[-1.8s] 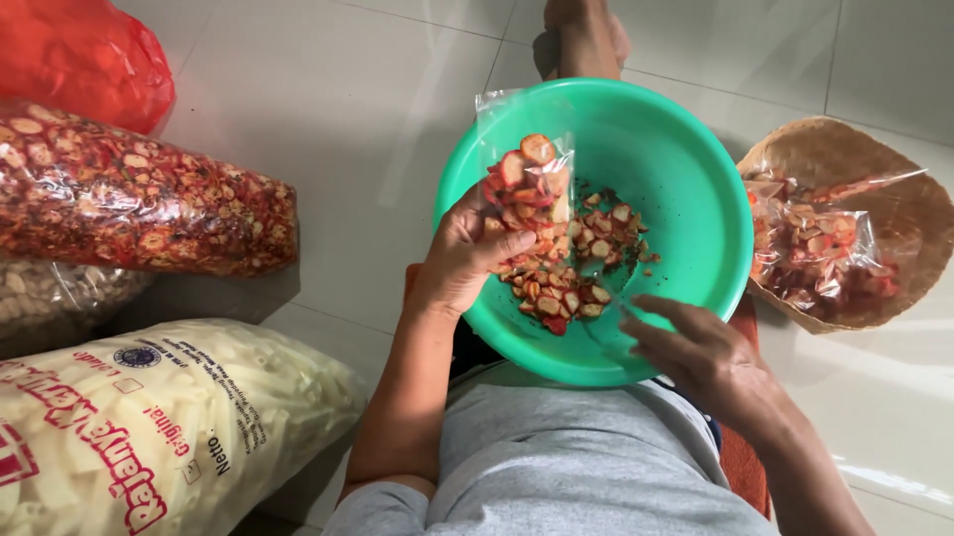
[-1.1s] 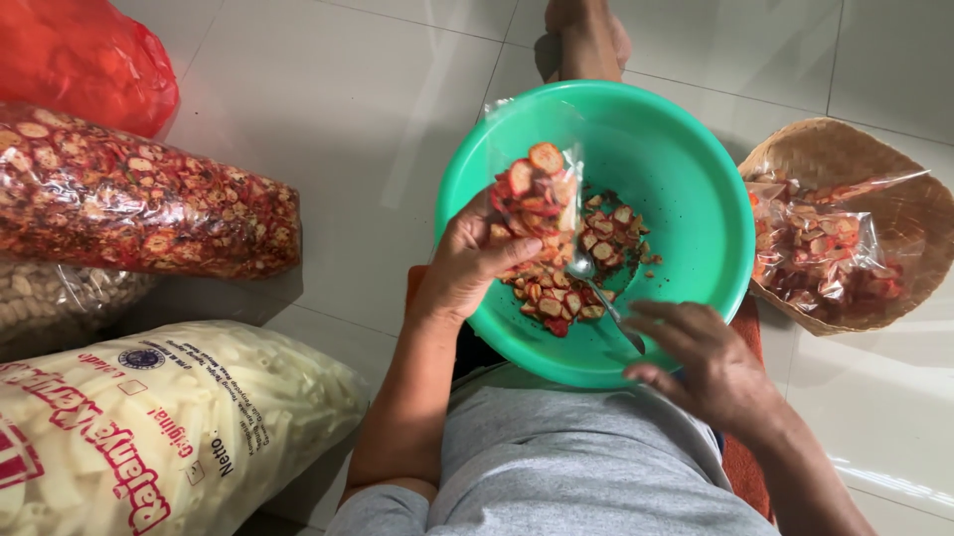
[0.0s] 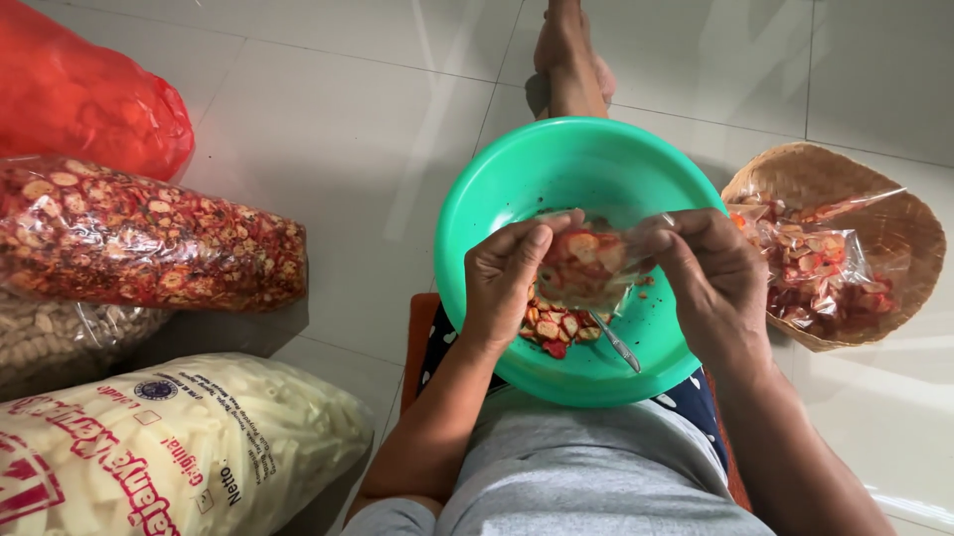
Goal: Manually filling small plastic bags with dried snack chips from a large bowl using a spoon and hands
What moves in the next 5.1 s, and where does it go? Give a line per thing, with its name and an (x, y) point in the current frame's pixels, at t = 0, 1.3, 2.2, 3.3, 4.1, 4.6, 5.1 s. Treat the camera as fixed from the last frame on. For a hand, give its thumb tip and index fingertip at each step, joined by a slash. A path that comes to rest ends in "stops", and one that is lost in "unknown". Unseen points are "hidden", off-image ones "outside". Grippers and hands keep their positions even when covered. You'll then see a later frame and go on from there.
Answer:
small clear plastic bag of chips: (587, 261) (622, 283) (607, 272) (632, 266) (631, 255) stops
left hand: (552, 231)/(568, 214) (586, 246)/(600, 245) (584, 231)/(601, 232) (617, 279)/(614, 213) (603, 273)/(608, 244) (604, 285)/(610, 255) (608, 271)/(605, 226)
right hand: (656, 232)/(650, 239) (718, 207)/(706, 216) (655, 243)/(652, 222) (670, 245)/(654, 237) (686, 228)/(669, 216) (650, 263)/(668, 241) (633, 287)/(651, 254)

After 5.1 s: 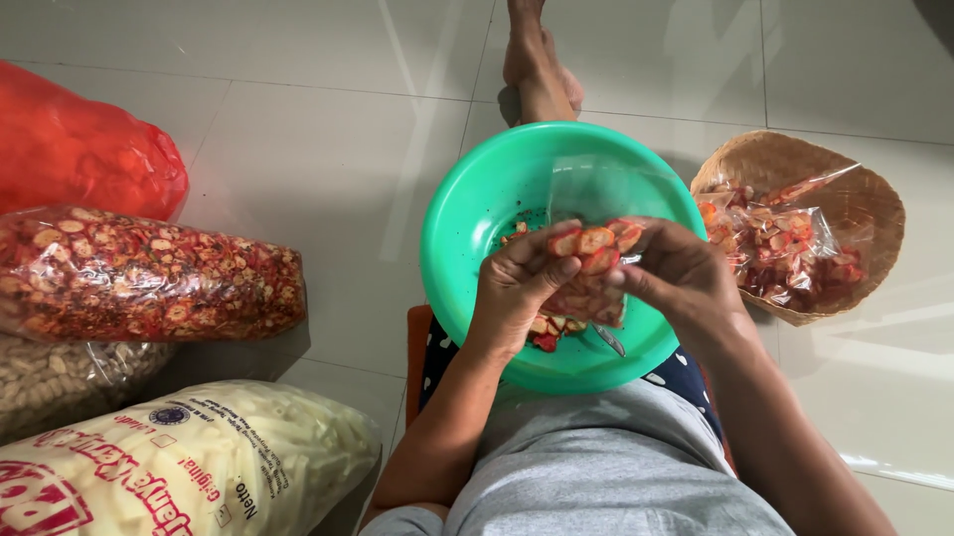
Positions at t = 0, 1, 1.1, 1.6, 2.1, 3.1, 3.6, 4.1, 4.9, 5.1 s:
small clear plastic bag of chips: (593, 249) (595, 254) (593, 254) (590, 258) (593, 244) (573, 252) (574, 253) (577, 254) (576, 222) (581, 223)
left hand: (576, 267)/(570, 225) (576, 254)/(577, 238) (576, 253)/(576, 231) (574, 245)/(567, 246) (577, 245)/(575, 210) (563, 249)/(559, 233) (563, 253)/(557, 239) (562, 252)/(559, 236) (571, 264)/(557, 221) (575, 265)/(561, 218)
right hand: (599, 279)/(614, 247) (620, 252)/(616, 238) (618, 254)/(617, 228) (622, 249)/(621, 232) (614, 246)/(620, 233) (599, 248)/(602, 240) (597, 254)/(600, 246) (601, 249)/(604, 244) (580, 264)/(594, 238) (582, 263)/(595, 236)

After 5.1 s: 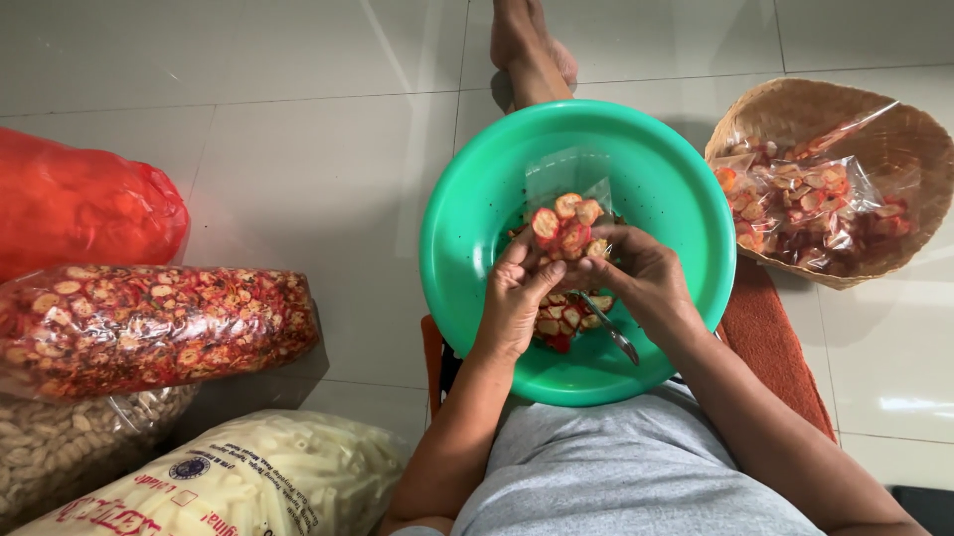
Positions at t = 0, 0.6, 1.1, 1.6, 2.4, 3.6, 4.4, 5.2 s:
small clear plastic bag of chips: (568, 222) (567, 216) (563, 217) (565, 227) (562, 225) (579, 253) stops
left hand: (568, 265)/(548, 219) (569, 268)/(542, 216) (568, 268)/(542, 221) (562, 265)/(554, 239) (548, 248)/(544, 229) (564, 258)/(566, 239) (567, 266)/(561, 241) (562, 260)/(560, 241)
right hand: (573, 263)/(584, 232) (588, 250)/(587, 218) (582, 264)/(593, 219) (578, 260)/(576, 233) (582, 255)/(582, 235) (596, 246)/(599, 229) (617, 234)/(612, 226) (599, 244)/(604, 226)

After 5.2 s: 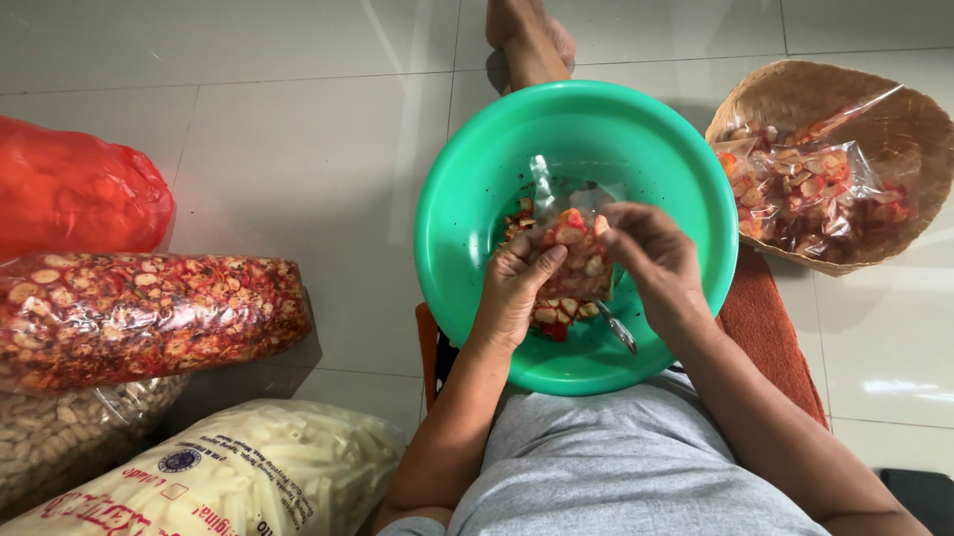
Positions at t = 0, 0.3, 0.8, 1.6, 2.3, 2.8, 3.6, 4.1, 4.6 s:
small clear plastic bag of chips: (575, 238) (580, 235) (579, 230) (586, 217) (577, 219) (562, 224) (513, 228) (512, 229) (524, 233)
metal spoon: (614, 323) (614, 323) (614, 323) (614, 323) (614, 323) (614, 323) (589, 282) (600, 261) (622, 246)
left hand: (561, 250)/(560, 231) (572, 254)/(565, 216) (547, 245)/(549, 231) (571, 261)/(556, 212) (573, 261)/(559, 228) (559, 251)/(555, 234) (490, 260)/(473, 217) (490, 260)/(469, 215) (500, 276)/(483, 227)
right hand: (599, 234)/(605, 215) (594, 241)/(603, 229) (589, 243)/(595, 233) (604, 239)/(607, 213) (599, 243)/(608, 219) (605, 233)/(622, 205) (598, 306)/(612, 293) (646, 275)/(634, 280) (682, 249)/(656, 244)

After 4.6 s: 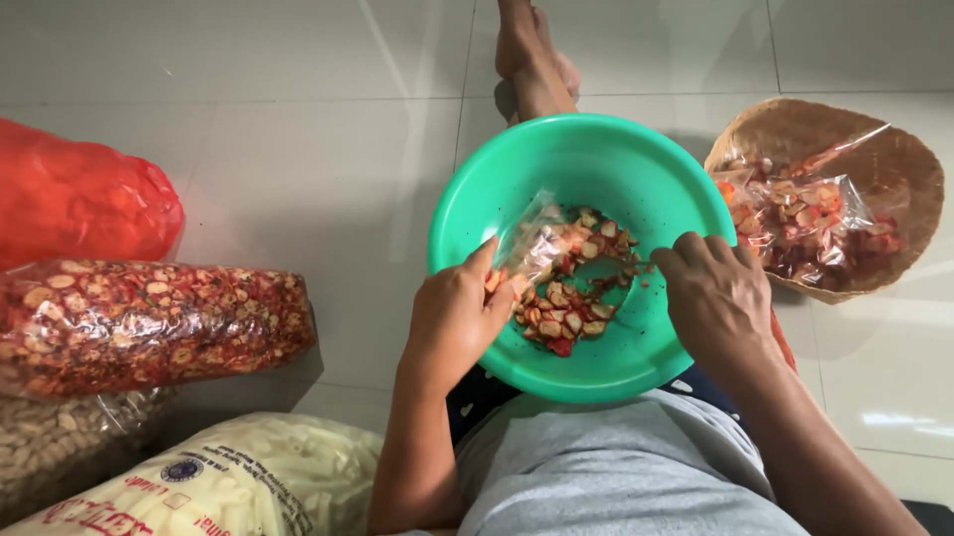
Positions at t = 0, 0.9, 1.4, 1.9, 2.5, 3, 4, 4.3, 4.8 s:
small clear plastic bag of chips: (532, 250) (488, 220) (478, 221) (490, 221) (491, 224) (532, 241) (558, 261) (524, 242) (477, 220)
metal spoon: (629, 265) (633, 216) (636, 192) (614, 241) (587, 256) (678, 224) (613, 177) (668, 121) (555, 272)
left hand: (509, 291)/(492, 243) (487, 252)/(473, 203) (501, 262)/(473, 210) (519, 266)/(477, 207) (518, 268)/(481, 211) (537, 283)/(525, 235) (551, 310)/(553, 260) (526, 281)/(525, 237) (500, 250)/(474, 215)
right hand: (686, 269)/(660, 264) (632, 315)/(610, 298) (686, 198)/(674, 198) (666, 231)/(673, 236) (622, 252)/(631, 247) (772, 215)/(746, 204) (707, 154)/(695, 147) (779, 115)/(764, 95) (609, 260)/(601, 262)

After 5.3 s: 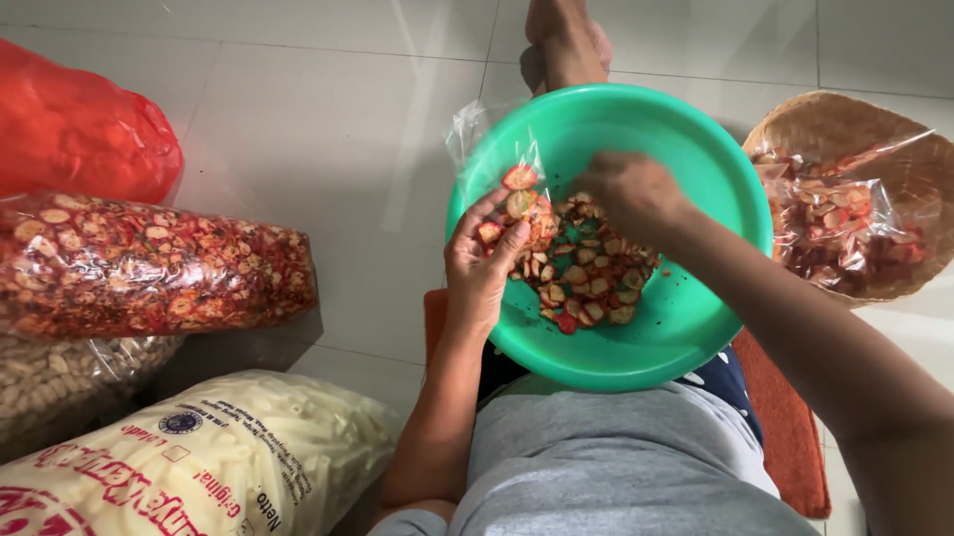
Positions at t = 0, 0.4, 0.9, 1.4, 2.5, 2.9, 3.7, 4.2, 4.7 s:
small clear plastic bag of chips: (510, 191) (510, 193) (513, 193) (515, 198) (518, 195) (520, 196) (569, 231) (591, 250) (583, 248)
metal spoon: (618, 240) (651, 224) (696, 202) (612, 245) (604, 237) (603, 237) (729, 212) (699, 199) (664, 181)
left hand: (534, 226)/(509, 188) (525, 231)/(509, 190) (525, 233)/(513, 196) (528, 233)/(508, 194) (539, 231)/(518, 200) (541, 233)/(520, 201) (566, 274)/(567, 233) (574, 298)/(583, 259) (567, 293)/(574, 254)
right hand: (592, 187)/(578, 189) (691, 270)/(652, 256) (744, 217)/(746, 215) (653, 257)/(653, 258) (642, 234)/(644, 242) (630, 235)/(633, 240) (801, 223)/(790, 201) (758, 207)/(763, 187) (735, 176)/(728, 179)

